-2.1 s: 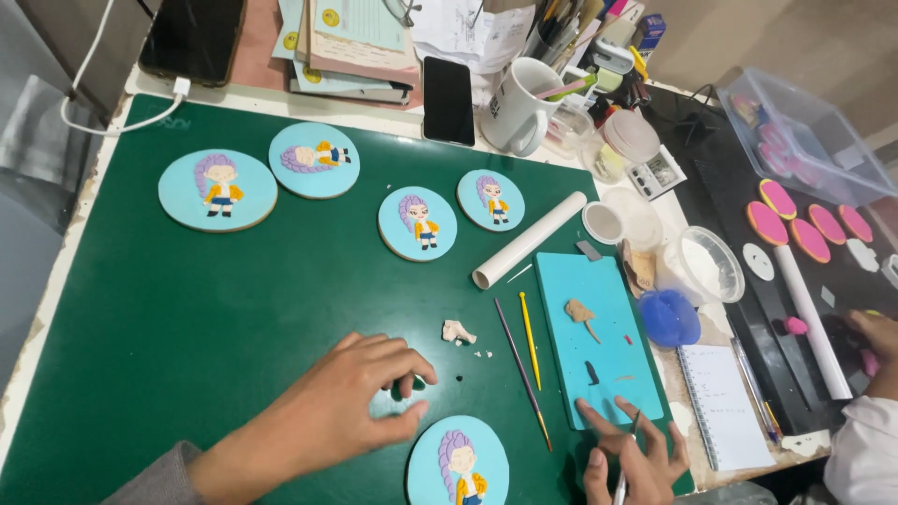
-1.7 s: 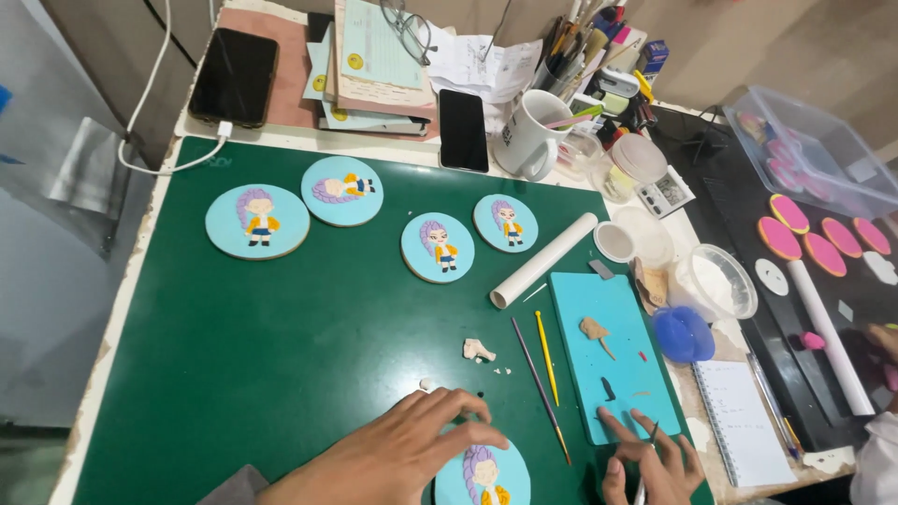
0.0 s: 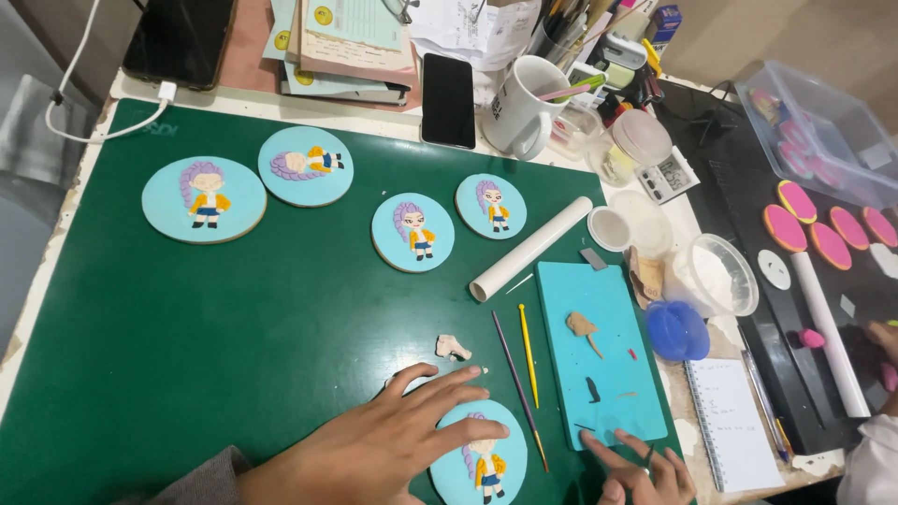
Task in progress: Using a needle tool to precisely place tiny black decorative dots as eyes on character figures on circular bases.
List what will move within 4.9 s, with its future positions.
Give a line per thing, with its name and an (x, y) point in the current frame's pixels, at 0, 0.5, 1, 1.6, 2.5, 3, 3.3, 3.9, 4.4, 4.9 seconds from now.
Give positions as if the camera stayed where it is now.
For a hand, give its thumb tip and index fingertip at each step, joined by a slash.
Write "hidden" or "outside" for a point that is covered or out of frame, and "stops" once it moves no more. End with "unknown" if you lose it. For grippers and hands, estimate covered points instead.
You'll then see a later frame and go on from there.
silver craft knife: (638, 491) (635, 481) (634, 487) (627, 484) (627, 487) (620, 485) (620, 483) (613, 487) (632, 490) (632, 488)
thin black fondant strip: (584, 426) (577, 424) (577, 427) (579, 420) hidden hidden hidden (566, 415) (578, 419) (578, 417)
left hand: (454, 504)/(499, 440) outside/(495, 428) outside/(492, 433) outside/(490, 437) outside/(491, 440) outside/(488, 440) outside/(489, 439) stops
right hand: (620, 468)/(593, 457) (608, 462)/(591, 475) (613, 464)/(590, 466) (595, 449)/(598, 469) (599, 460)/(582, 469) (590, 452)/(580, 456) (588, 452)/(580, 459) (585, 463)/(579, 475) (601, 456)/(597, 471) (602, 451)/(592, 463)

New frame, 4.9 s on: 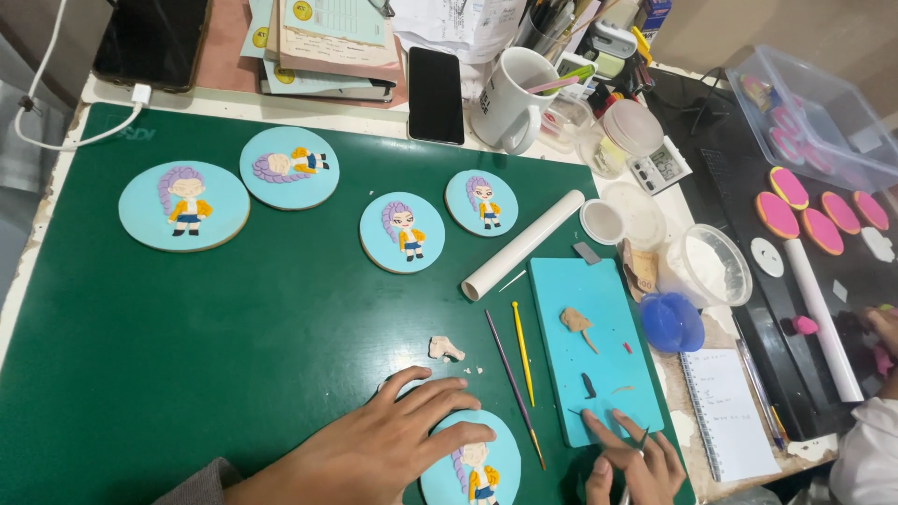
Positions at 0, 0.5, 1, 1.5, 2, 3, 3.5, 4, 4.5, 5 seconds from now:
silver craft knife: (630, 480) (622, 462) (605, 469) (605, 467) (600, 471) (609, 460) (608, 459) (610, 459) (657, 472) (650, 469)
right hand: (600, 445)/(590, 456) (629, 455)/(623, 439) (580, 439)/(596, 445) (589, 457)/(603, 445) (591, 460)/(596, 459) (593, 440)/(605, 407) (590, 434)/(601, 422) (608, 439)/(600, 401) (640, 476)/(596, 449) (626, 458)/(603, 443)

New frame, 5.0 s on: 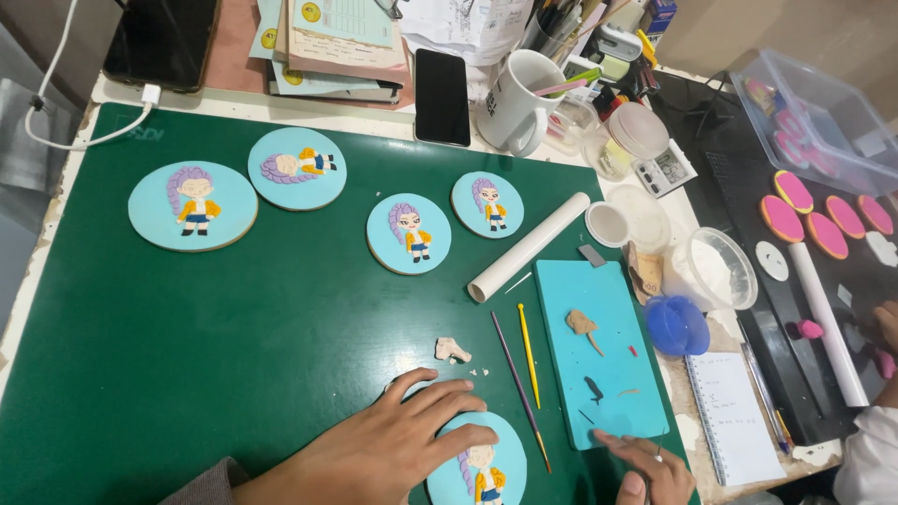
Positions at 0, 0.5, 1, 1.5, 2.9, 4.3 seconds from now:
silver craft knife: (655, 473) (651, 483) (640, 478) (641, 478) outside outside
round blue base with girl figure: (476, 464) (476, 465) (475, 465) (476, 467) (468, 499) (471, 500)
thin black fondant strip: (586, 417) (586, 417) (586, 417) (585, 417) (487, 476) hidden
left hand: outside/(485, 446) outside/(484, 445) outside/(487, 443) outside/(487, 442) outside/(491, 473) outside/(505, 491)
right hand: (632, 461)/(607, 446) (608, 432)/(612, 471) (588, 438)/(614, 461) (590, 435)/(620, 464) (509, 471)/outside (505, 478)/outside

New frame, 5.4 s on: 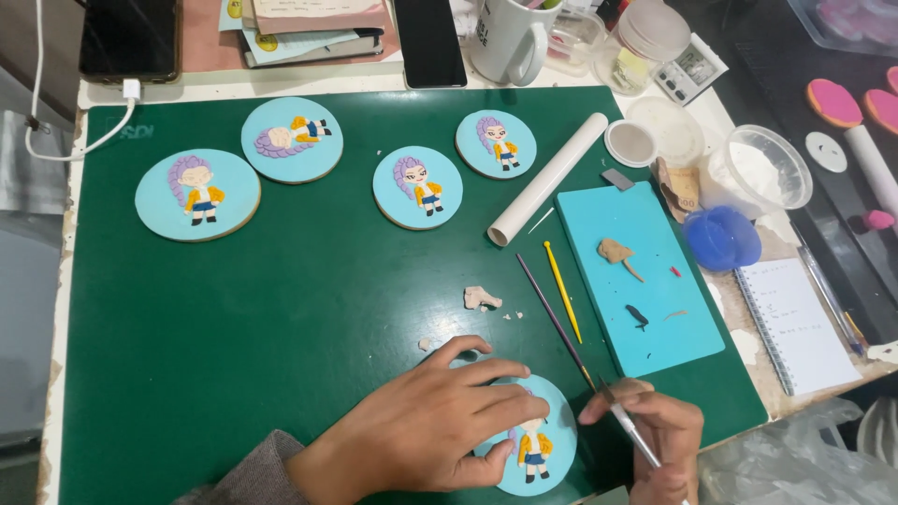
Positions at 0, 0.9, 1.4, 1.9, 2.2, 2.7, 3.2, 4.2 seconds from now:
silver craft knife: (631, 433) (645, 468) (646, 472) (648, 473) (649, 473) (645, 473) stops
left hand: (510, 438)/(533, 419) (509, 449)/(540, 423) (514, 453)/(546, 426) (516, 451)/(549, 427) (513, 448)/(548, 429) (511, 440)/(546, 419) (508, 442)/(538, 422) (506, 459)/(541, 422)
right hand: (676, 458)/(621, 393) (589, 437)/(572, 431) (592, 439)/(573, 436) (591, 438)/(574, 438) (591, 440)/(575, 436) (590, 442)/(572, 437) stops

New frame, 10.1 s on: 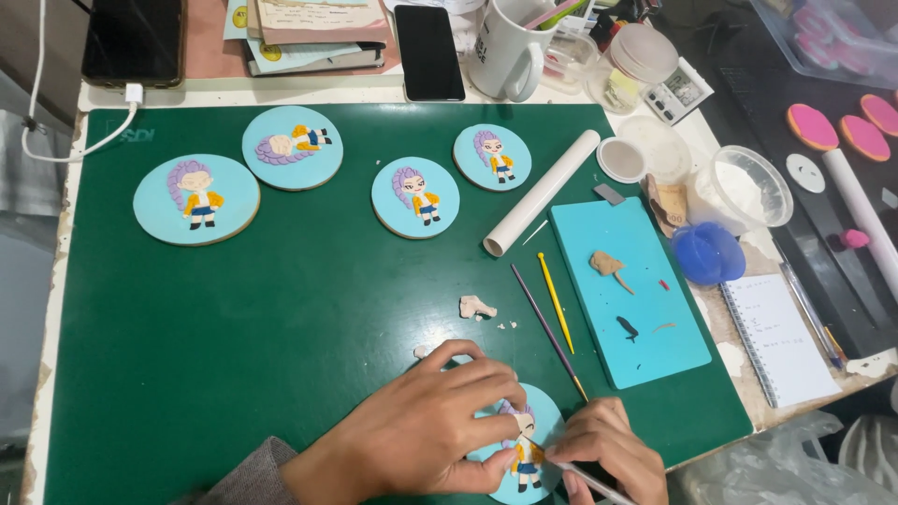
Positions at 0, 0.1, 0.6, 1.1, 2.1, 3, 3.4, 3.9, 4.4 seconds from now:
left hand: (508, 441)/(513, 434) (513, 454)/(499, 445) (511, 453)/(494, 443) (514, 459)/(486, 451) (512, 440)/(502, 434) (509, 438)/(507, 430) (511, 437)/(508, 426) (509, 431)/(514, 424) (508, 429)/(510, 426)

